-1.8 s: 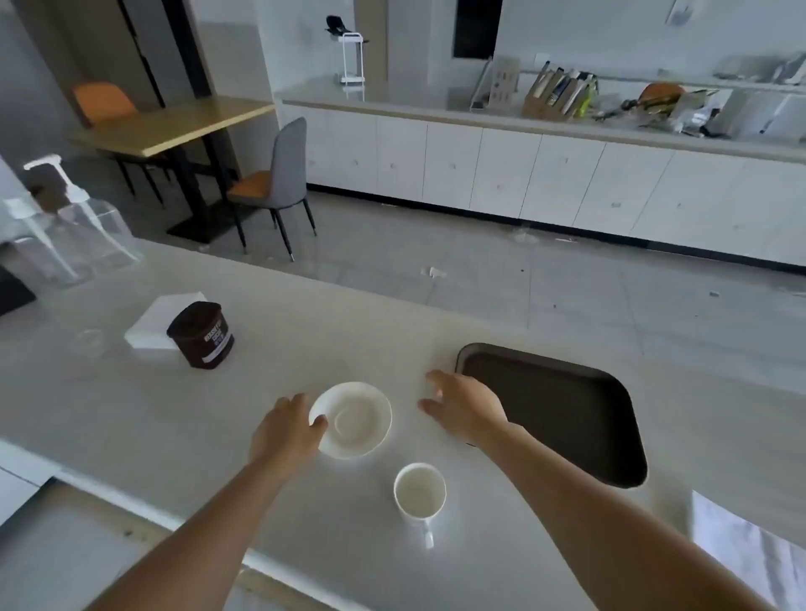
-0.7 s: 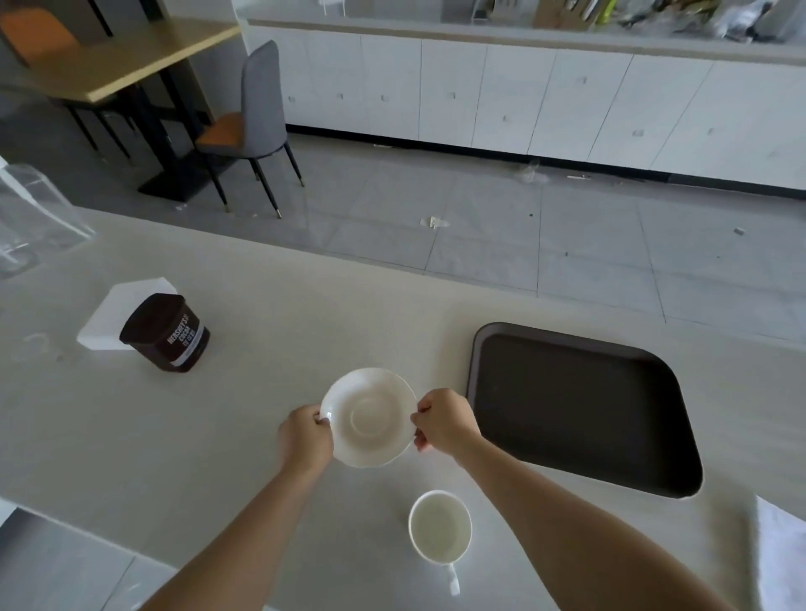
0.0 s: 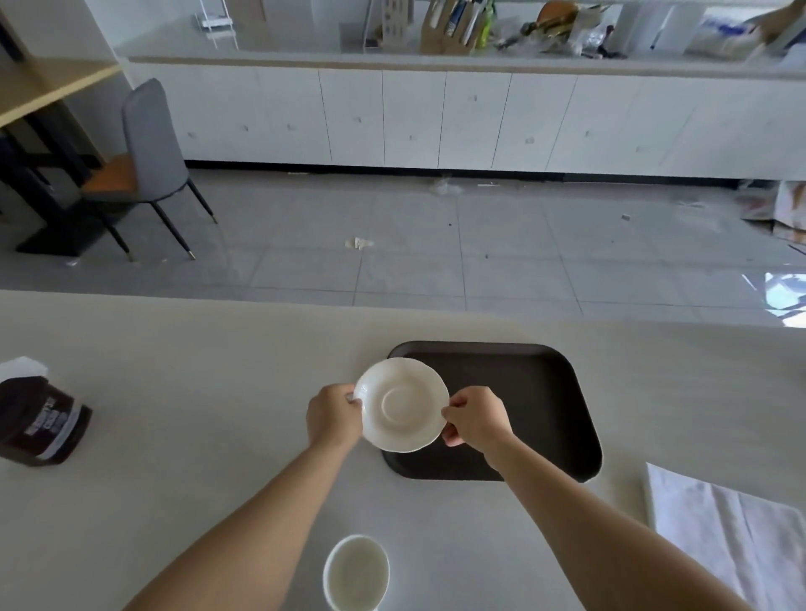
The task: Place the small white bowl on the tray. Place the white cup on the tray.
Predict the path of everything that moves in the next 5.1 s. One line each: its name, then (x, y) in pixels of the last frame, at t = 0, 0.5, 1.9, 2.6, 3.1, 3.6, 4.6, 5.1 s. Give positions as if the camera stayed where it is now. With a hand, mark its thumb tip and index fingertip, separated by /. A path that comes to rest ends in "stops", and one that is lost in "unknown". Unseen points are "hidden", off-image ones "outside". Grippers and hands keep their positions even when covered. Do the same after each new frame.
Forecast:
small white saucer-like bowl: (401, 404) (424, 382) (424, 374) stops
white cup with handle: (356, 574) (356, 574) (356, 574) (356, 574) (356, 574) (356, 574) (356, 574) (360, 550)
left hand: (345, 408)/(355, 407) (371, 389)/(383, 387) (380, 382)/(389, 383) (383, 381)/(394, 376) (383, 385)/(393, 377) (366, 410)/(355, 376) (325, 513)/(310, 471) (324, 512)/(310, 471)
right hand: (454, 412)/(446, 418) (474, 396)/(465, 399) (461, 393)/(461, 390) (457, 391)/(458, 390) (461, 384)/(466, 384) (440, 408)/(442, 409) outside (370, 609)/outside

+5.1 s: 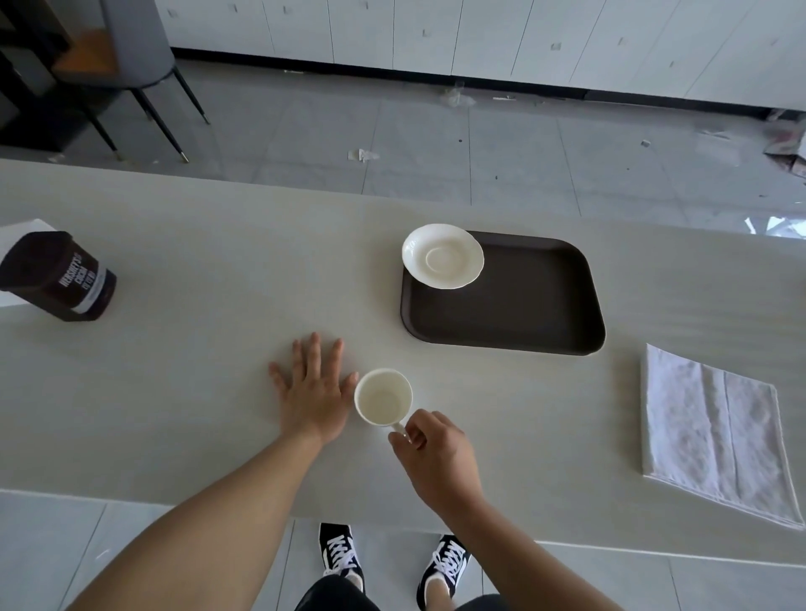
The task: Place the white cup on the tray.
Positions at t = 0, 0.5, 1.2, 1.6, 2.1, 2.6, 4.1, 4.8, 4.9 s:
white cup with handle: (383, 399) (425, 351) (451, 307) (447, 306) (440, 308) stops
left hand: (349, 370)/(334, 338) (367, 353)/(350, 325) (380, 346)/(354, 318) (380, 346)/(354, 318) (381, 346)/(355, 317) (381, 347)/(356, 318) (381, 348)/(355, 318) (398, 337)/(380, 296) (410, 333)/(393, 289)
right hand: (396, 436)/(416, 447) (443, 380)/(456, 396) (462, 329)/(472, 344) (450, 325)/(462, 343) (430, 330)/(443, 346) (426, 326)/(440, 342) (428, 333)/(438, 338) (468, 339)/(475, 318) (472, 339)/(484, 313)

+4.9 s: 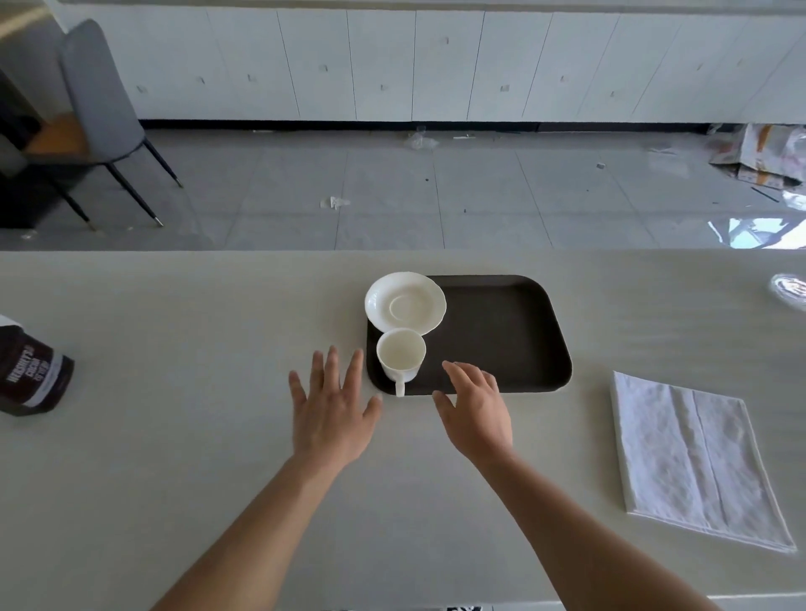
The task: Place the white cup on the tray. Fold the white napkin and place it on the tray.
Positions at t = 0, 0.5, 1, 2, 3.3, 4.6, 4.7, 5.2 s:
white cloth napkin: (694, 456) (694, 456) (694, 456) (694, 456) (694, 456) (682, 461) (678, 458) (654, 443)
left hand: (374, 391)/(354, 346) (436, 373)/(412, 322) (486, 384)/(463, 331) (646, 448)/(626, 390) (625, 538)/(630, 513) (640, 458)/(634, 463) (632, 444)/(632, 445) (606, 431)/(611, 423)
right hand: (438, 389)/(448, 361) (488, 378)/(502, 343) (536, 387)/(550, 352) (691, 447)/(703, 413) (736, 550)/(717, 480) (762, 502)/(765, 500) (751, 477)/(760, 481) (693, 420)/(695, 416)

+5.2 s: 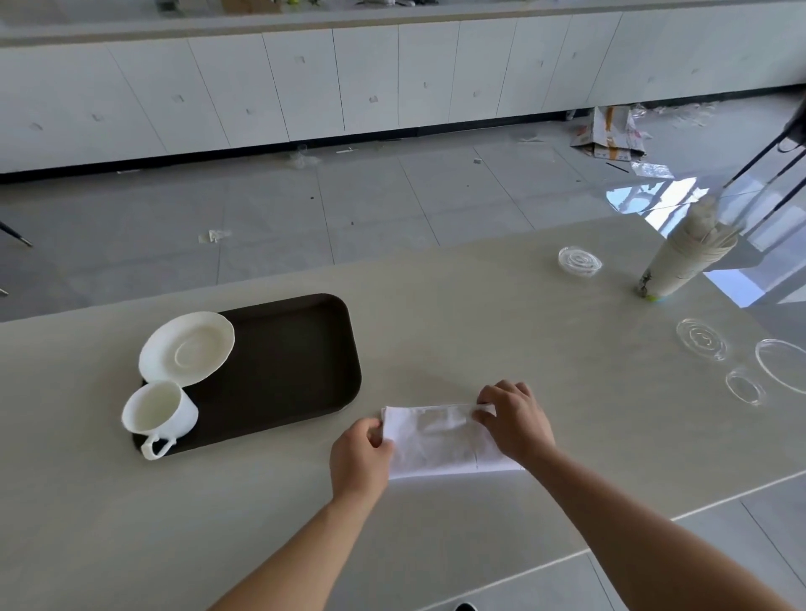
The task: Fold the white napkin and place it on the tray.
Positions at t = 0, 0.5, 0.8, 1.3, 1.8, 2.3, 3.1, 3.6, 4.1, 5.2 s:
white cloth napkin: (447, 440) (449, 437) (454, 436) (456, 436) (460, 431) (495, 422) (487, 427) (470, 434) (422, 422) (300, 339)
left hand: (384, 442)/(389, 433) (403, 442)/(381, 439) (402, 445)/(379, 437) (395, 439)/(383, 438) (407, 429)/(395, 439) (479, 412)/(477, 422) (489, 446)/(480, 399) (444, 447)/(437, 426) (401, 440)/(403, 423) (276, 353)/(281, 340)
right hand: (474, 409)/(478, 404) (475, 419)/(471, 397) (441, 447)/(433, 421) (450, 447)/(451, 411) (521, 435)/(519, 412) (521, 434)/(533, 454) (505, 447)/(507, 430) (499, 449)/(505, 441) (452, 442)/(448, 438) (317, 351)/(315, 351)

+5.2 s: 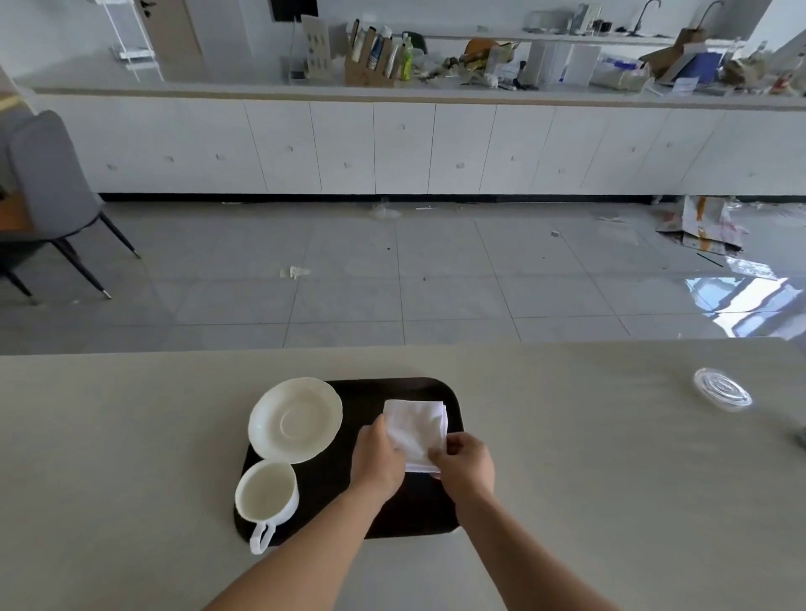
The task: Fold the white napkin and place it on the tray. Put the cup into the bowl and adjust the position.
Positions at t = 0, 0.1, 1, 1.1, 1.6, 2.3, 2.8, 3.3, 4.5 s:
white cup with handle: (267, 495) (267, 495) (267, 495) (267, 495) (267, 495) (267, 495) (267, 495) (271, 494) (313, 485)
white cloth napkin: (416, 433) (415, 430) (413, 433) (413, 433) (417, 422) stops
left hand: (391, 447)/(393, 429) (392, 441)/(395, 423) (378, 476)/(374, 439) (387, 471)/(378, 434) (393, 462)/(402, 451) (402, 454)/(396, 425) (301, 470)/(306, 436) (244, 508)/(263, 486) (284, 500)/(310, 477)
right hand: (434, 453)/(433, 453) (433, 449)/(434, 448) (442, 451)/(451, 460) (442, 449)/(453, 461) (455, 448)/(455, 448) (450, 431)/(451, 439) (388, 445)/(383, 436) (294, 514)/(280, 482) (290, 520)/(325, 458)

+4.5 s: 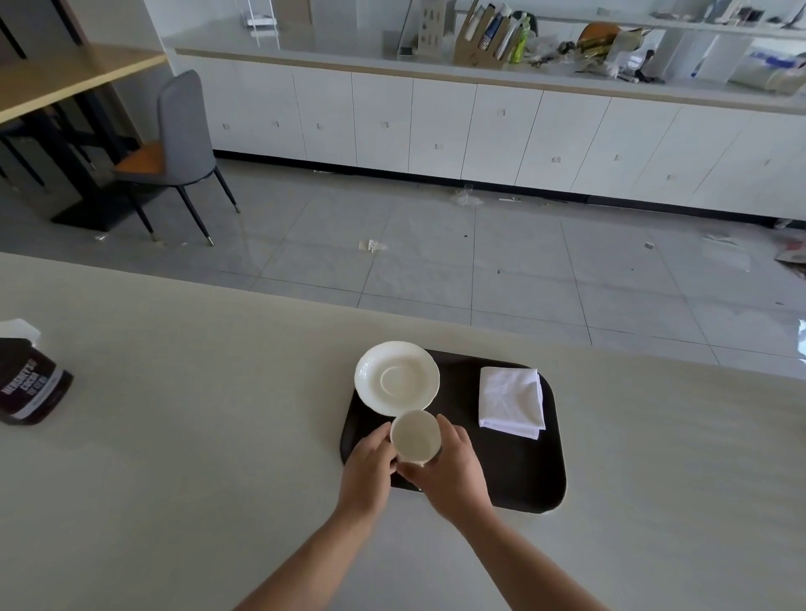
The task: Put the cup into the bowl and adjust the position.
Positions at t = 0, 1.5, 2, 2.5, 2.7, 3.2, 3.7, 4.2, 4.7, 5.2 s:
white cup with handle: (416, 438) (384, 449) (384, 449) (381, 446) (387, 413) (401, 375) stops
left hand: (400, 443)/(422, 429) (335, 468)/(334, 472) (336, 469)/(338, 471) (338, 466)/(341, 470) (338, 465)/(333, 466) (338, 430)/(336, 421) (354, 406)/(359, 411) (352, 396)/(355, 399) stops
right hand: (397, 463)/(428, 417) (359, 473)/(403, 432) (363, 471)/(401, 435) (359, 467)/(396, 435) (365, 433)/(405, 398) (383, 391)/(421, 364) (378, 386)/(415, 363) (438, 388)/(442, 389) (440, 402)/(429, 391) (441, 402)/(429, 393)

